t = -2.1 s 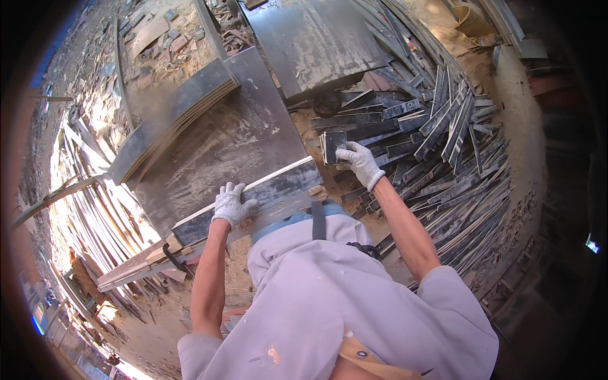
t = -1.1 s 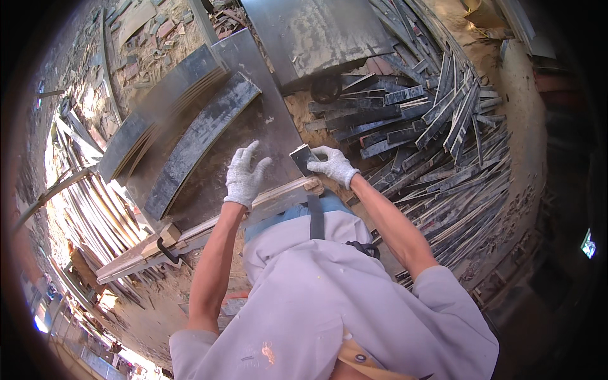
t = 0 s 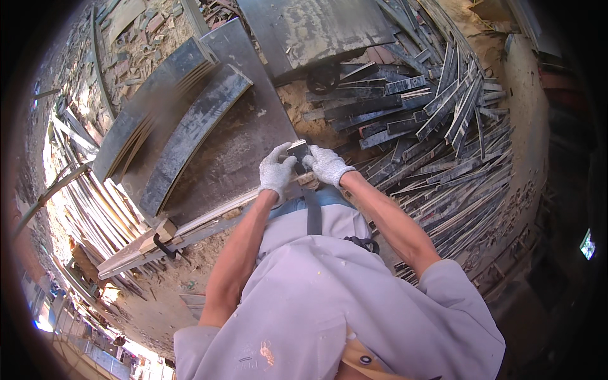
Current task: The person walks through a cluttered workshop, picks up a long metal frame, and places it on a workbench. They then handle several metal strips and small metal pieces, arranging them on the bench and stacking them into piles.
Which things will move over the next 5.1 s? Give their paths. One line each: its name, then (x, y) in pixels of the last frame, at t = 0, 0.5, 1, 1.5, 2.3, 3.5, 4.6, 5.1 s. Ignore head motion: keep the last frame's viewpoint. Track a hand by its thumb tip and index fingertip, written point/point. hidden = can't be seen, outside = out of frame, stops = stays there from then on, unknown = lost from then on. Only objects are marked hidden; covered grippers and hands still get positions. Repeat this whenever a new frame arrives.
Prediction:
bunch of small dark plywood blocks: (299, 157) (298, 151) (296, 138) (294, 128) (293, 111) (290, 109) (290, 104) (295, 101)
left hand: (292, 160)/(289, 145) (293, 156)/(287, 138) (290, 144)/(284, 128) (283, 124)/(279, 115) (280, 105)/(276, 99) (276, 106)/(270, 95) (277, 101)/(274, 94) (281, 95)/(279, 87)
right hand: (305, 158)/(310, 154) (304, 153)/(306, 144) (292, 170)/(301, 183) (287, 157)/(287, 179) (285, 142)/(286, 160) (281, 143)/(282, 155) (282, 150)/(280, 159) (281, 140)/(281, 149)

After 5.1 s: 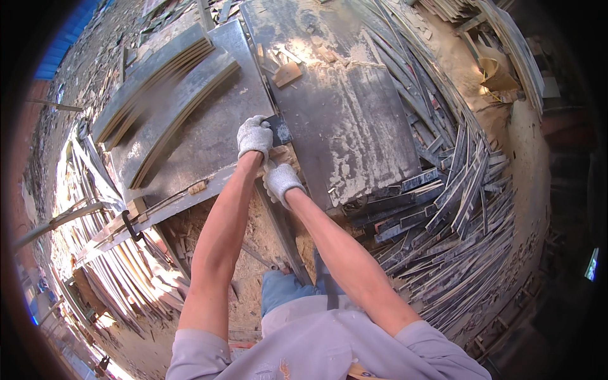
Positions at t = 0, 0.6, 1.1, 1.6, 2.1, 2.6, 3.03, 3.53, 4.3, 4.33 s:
bunch of small dark plywood blocks: (277, 131) (274, 132) (275, 131) (273, 131) (269, 128) (261, 119) (271, 134) (269, 158) (178, 195) (177, 201)
left hand: (265, 123)/(266, 119) (260, 125)/(259, 120) (261, 124)/(259, 119) (259, 123)/(257, 119) (256, 120)/(254, 118) (250, 113)/(249, 110) (259, 127)/(259, 123) (257, 151)/(262, 148) (158, 190)/(171, 181) (157, 198)/(171, 188)
right hand: (264, 172)/(263, 182) (260, 166)/(262, 179) (260, 175)/(260, 183) (258, 170)/(259, 178) (257, 166)/(256, 175) (253, 153)/(252, 163) (263, 167)/(264, 179) (264, 169)/(284, 152) (272, 158)/(273, 158) (276, 158)/(277, 158)

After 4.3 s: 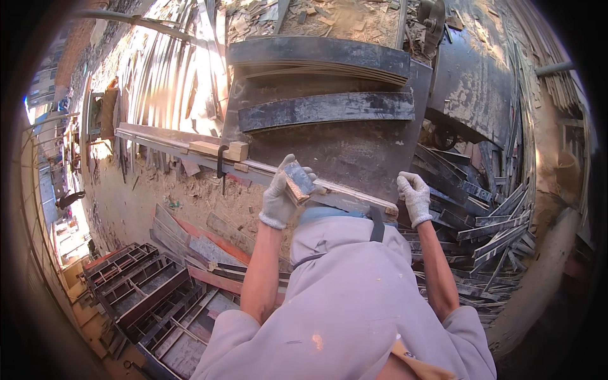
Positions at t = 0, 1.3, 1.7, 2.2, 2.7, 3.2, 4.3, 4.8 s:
stack of long dark plywood strips: (326, 108) (326, 108) (326, 108) (335, 115) (329, 121) (319, 89) (292, 93) (292, 93)
bunch of small dark plywood blocks: (297, 181) (239, 183) (278, 188) hidden hidden hidden hidden hidden
left hand: (279, 173)/(292, 157) (240, 199)/(232, 164) (253, 191)/(245, 175) (225, 186)/(218, 185) (260, 118)/(256, 128) (237, 92)/(239, 87) (248, 274)/(249, 269) (194, 260)/(192, 255)
right hand: (397, 178)/(397, 174) (257, 201)/(252, 172) (279, 194)/(289, 173) (404, 117)/(408, 119) (409, 109)/(422, 110) (400, 106)/(416, 100) (287, 222)/(296, 222) (189, 180)/(192, 180)

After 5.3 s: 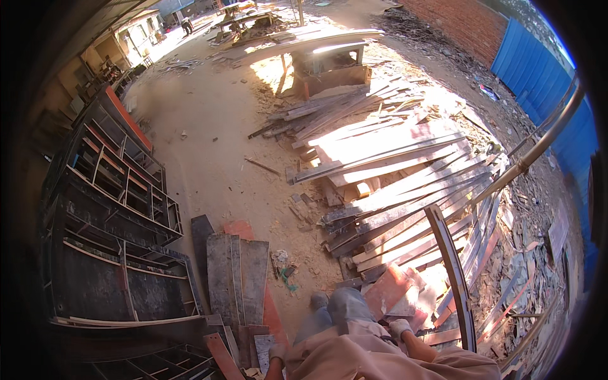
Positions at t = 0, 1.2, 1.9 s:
left hand: (282, 343)/(286, 344) (201, 124)/(197, 125) (255, 71)/(258, 60)
right hand: (389, 330)/(390, 332) (256, 114)/(256, 119) (245, 105)/(245, 108)

